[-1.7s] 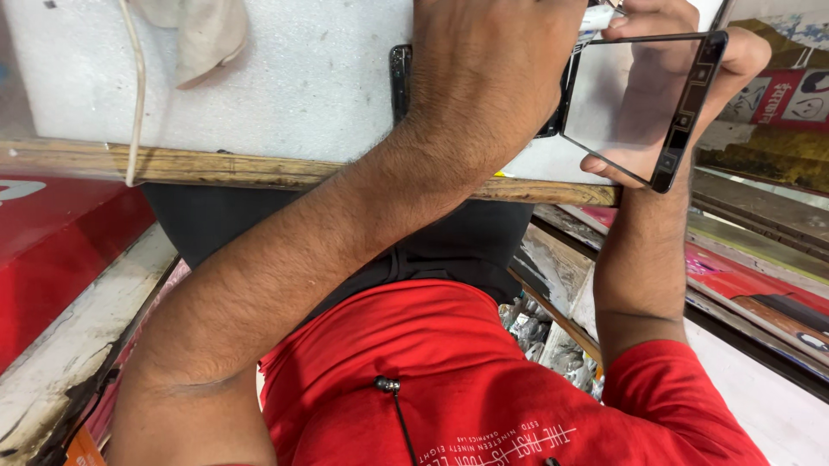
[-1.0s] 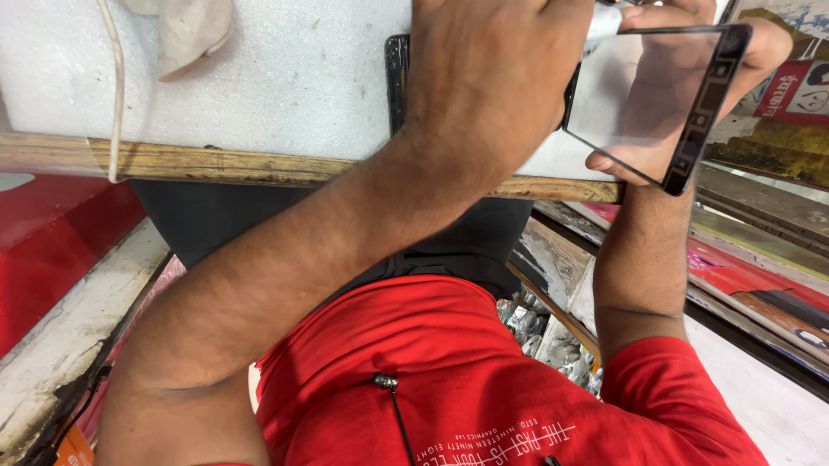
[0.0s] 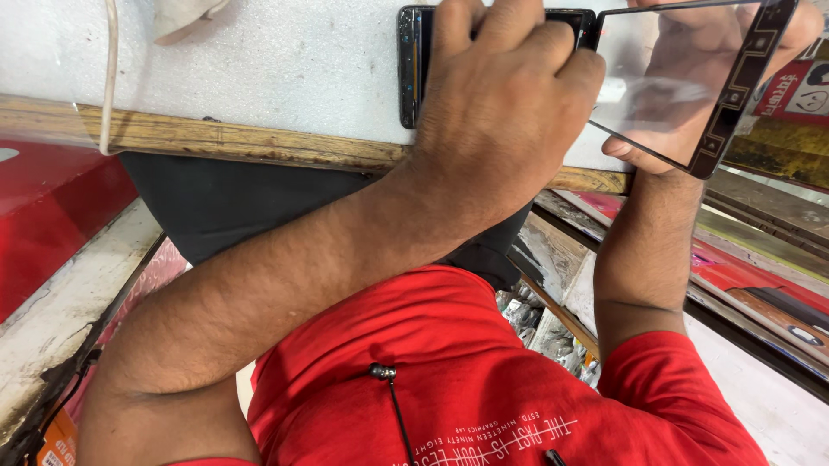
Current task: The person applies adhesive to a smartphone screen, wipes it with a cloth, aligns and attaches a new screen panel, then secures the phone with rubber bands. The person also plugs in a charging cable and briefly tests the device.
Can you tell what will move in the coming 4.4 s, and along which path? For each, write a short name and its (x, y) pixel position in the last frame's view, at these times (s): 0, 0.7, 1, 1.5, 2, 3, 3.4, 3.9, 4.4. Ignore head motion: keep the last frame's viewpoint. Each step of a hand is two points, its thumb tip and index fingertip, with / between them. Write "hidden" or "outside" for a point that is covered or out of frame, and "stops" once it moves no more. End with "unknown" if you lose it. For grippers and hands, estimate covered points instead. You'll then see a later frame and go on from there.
glue tube with green nozzle: (609, 91) (174, 146) outside outside stops
off-white cloth: (184, 13) (184, 13) (184, 13) (184, 13) outside hidden hidden hidden hidden
black-framed glass screen panel: (683, 83) (652, 102) (649, 92) (636, 90) (637, 77) (635, 75) (623, 86) (625, 93) (640, 84)
left hand: (576, 72)/(577, 66) (186, 152)/(159, 63) outside outside outside unknown
right hand: (599, 137)/outside (588, 151)/(724, 38) (593, 137)/(722, 34) (587, 140)/(708, 33) (592, 138)/(711, 16) (590, 134)/(711, 9) (589, 137)/(710, 26) (582, 142)/(701, 41) (590, 137)/(721, 31)

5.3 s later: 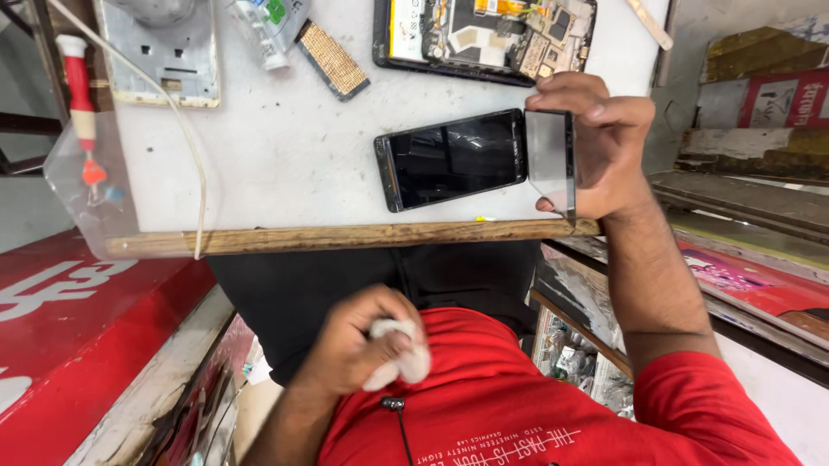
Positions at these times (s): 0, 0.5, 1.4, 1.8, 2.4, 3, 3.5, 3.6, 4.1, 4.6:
off-white cloth: (399, 352) (344, 322) (470, 165) (459, 160) (507, 134) (511, 175) (506, 122) (497, 119) (443, 139) (332, 216)
left hand: (408, 340)/(407, 329) (360, 310)/(356, 306) (466, 197)/(472, 156) (457, 197)/(466, 154) (488, 175)/(498, 136) (497, 204)/(495, 183) (488, 155)/(492, 120) (478, 157)/(482, 121) (430, 176)/(435, 135) (348, 251)/(366, 187)

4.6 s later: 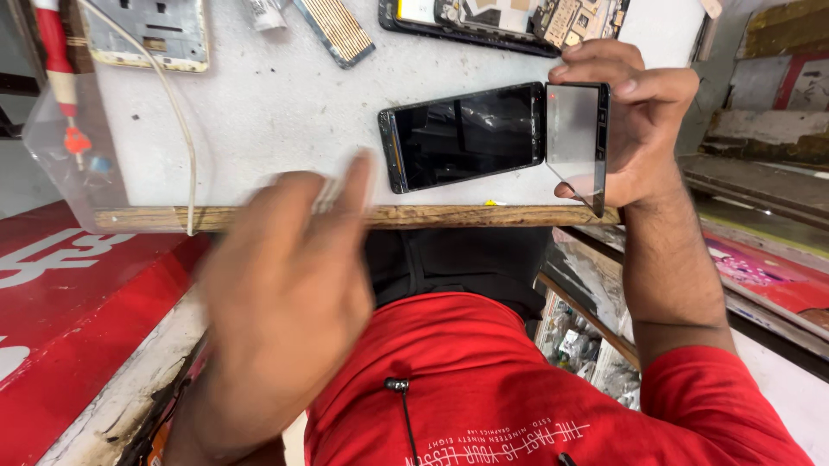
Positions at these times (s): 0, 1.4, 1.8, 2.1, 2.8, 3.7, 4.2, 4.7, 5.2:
off-white cloth: (329, 194) (432, 116) (356, 137) (404, 144) (440, 113) (284, 165) (450, 159) hidden hidden
left hand: (344, 232)/(363, 164) (420, 138)/(429, 134) (340, 177)/(369, 151) (391, 174)/(412, 147) (416, 144)/(436, 112) (320, 146)/(297, 145) (430, 166)/(454, 148) (504, 128)/(500, 123) (408, 162)/(408, 161)

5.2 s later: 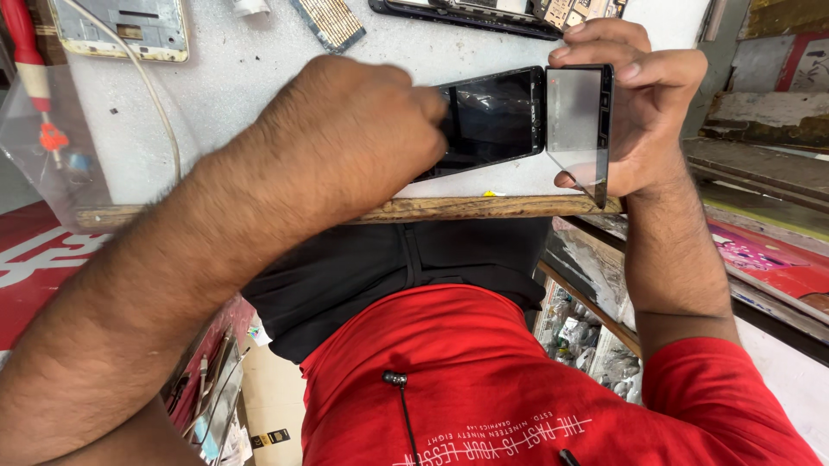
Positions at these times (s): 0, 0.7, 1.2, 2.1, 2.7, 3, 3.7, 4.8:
black smartphone: (466, 123) (466, 123) (466, 123) (466, 123) (481, 120) (486, 117) (472, 122) (476, 116)
black-framed glass screen panel: (578, 129) (582, 128) (588, 124) (526, 132) (482, 126) (483, 124) (466, 127) (469, 124)
left hand: (401, 149)/(401, 148) (409, 158)/(409, 155) (447, 108)/(442, 106) (284, 226)/(249, 156) (441, 167)/(459, 126) (449, 199)/(451, 136) (437, 199)/(439, 140) (443, 185)/(444, 133)
right hand: (549, 173)/(619, 79) (552, 175)/(621, 82) (554, 170)/(623, 79) (525, 177)/(581, 90) (495, 175)/(512, 92) (503, 182)/(519, 97) (543, 178)/(553, 143) (529, 172)/(542, 143)

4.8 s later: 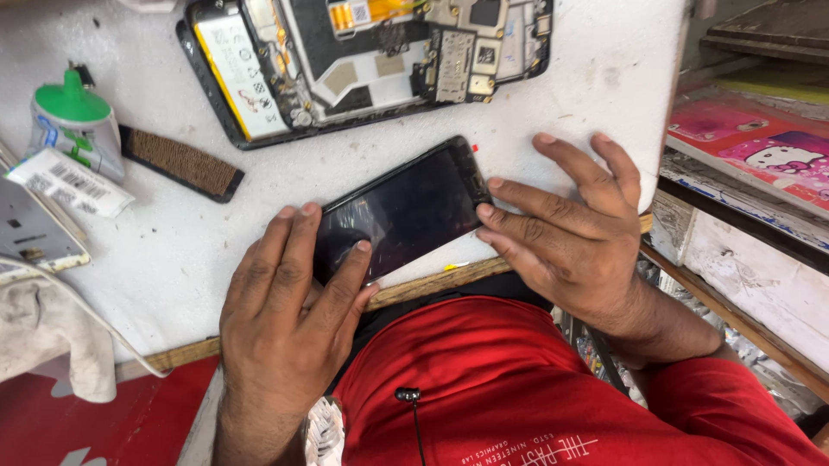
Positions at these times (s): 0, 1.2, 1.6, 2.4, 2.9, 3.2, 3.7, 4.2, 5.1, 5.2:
black smartphone: (396, 215) (399, 220) (397, 230) (422, 307) (418, 326) (426, 316) (409, 317) (405, 299) (424, 321) (424, 344)
black-framed glass screen panel: (396, 215) (400, 220) (399, 231) (424, 310) (418, 329) (427, 317) (409, 316) (406, 296) (424, 319) (425, 342)
left hand: (382, 293)/(364, 246) (319, 284)/(286, 270) (335, 277)/(285, 252) (405, 342)/(383, 312) (391, 334)/(377, 313) (415, 336)/(396, 302) (399, 321)/(381, 298) (386, 320)/(375, 302) (407, 336)/(391, 313) (419, 343)/(395, 315)
right hand: (480, 240)/(486, 211) (489, 223)/(502, 208) (481, 225)/(495, 222) (460, 300)/(464, 280) (459, 308)/(451, 266) (456, 306)/(443, 258) (448, 307)/(453, 242) (396, 363)/(397, 375) (514, 372)/(502, 323) (526, 311)/(486, 285)

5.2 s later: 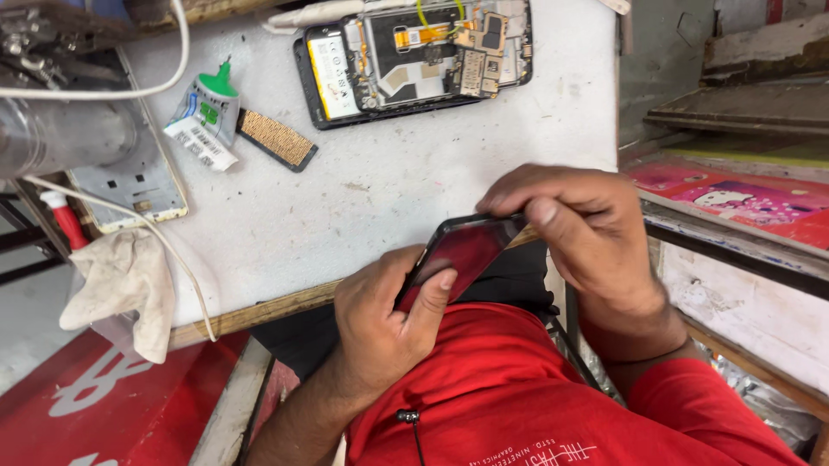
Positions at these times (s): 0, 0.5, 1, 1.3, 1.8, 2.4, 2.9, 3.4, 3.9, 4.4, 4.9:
black smartphone: (457, 259) (479, 263) (483, 271) (483, 268) (472, 257) (400, 261) (409, 248) (403, 236) (420, 266) (415, 269) (422, 256)
black-framed glass screen panel: (457, 259) (479, 267) (483, 275) (483, 270) (473, 261) (400, 261) (409, 248) (403, 236) (420, 266) (415, 269) (422, 256)
left hand: (450, 272)/(429, 251) (457, 286)/(440, 264) (459, 284)/(448, 262) (466, 287)/(449, 266) (455, 291)/(437, 271) (374, 272)/(376, 224) (399, 284)/(376, 227) (403, 269)/(370, 224) (414, 286)/(392, 241) (418, 290)/(398, 250) (427, 283)/(407, 246)
right hand: (537, 206)/(505, 199) (517, 265)/(480, 252) (515, 278)/(484, 254) (504, 263)/(485, 243) (486, 250)/(477, 219) (453, 335)/(458, 279) (488, 305)/(452, 275) (465, 304)/(469, 222) (465, 314)/(470, 266) (466, 304)/(478, 236) (472, 263)/(456, 232)

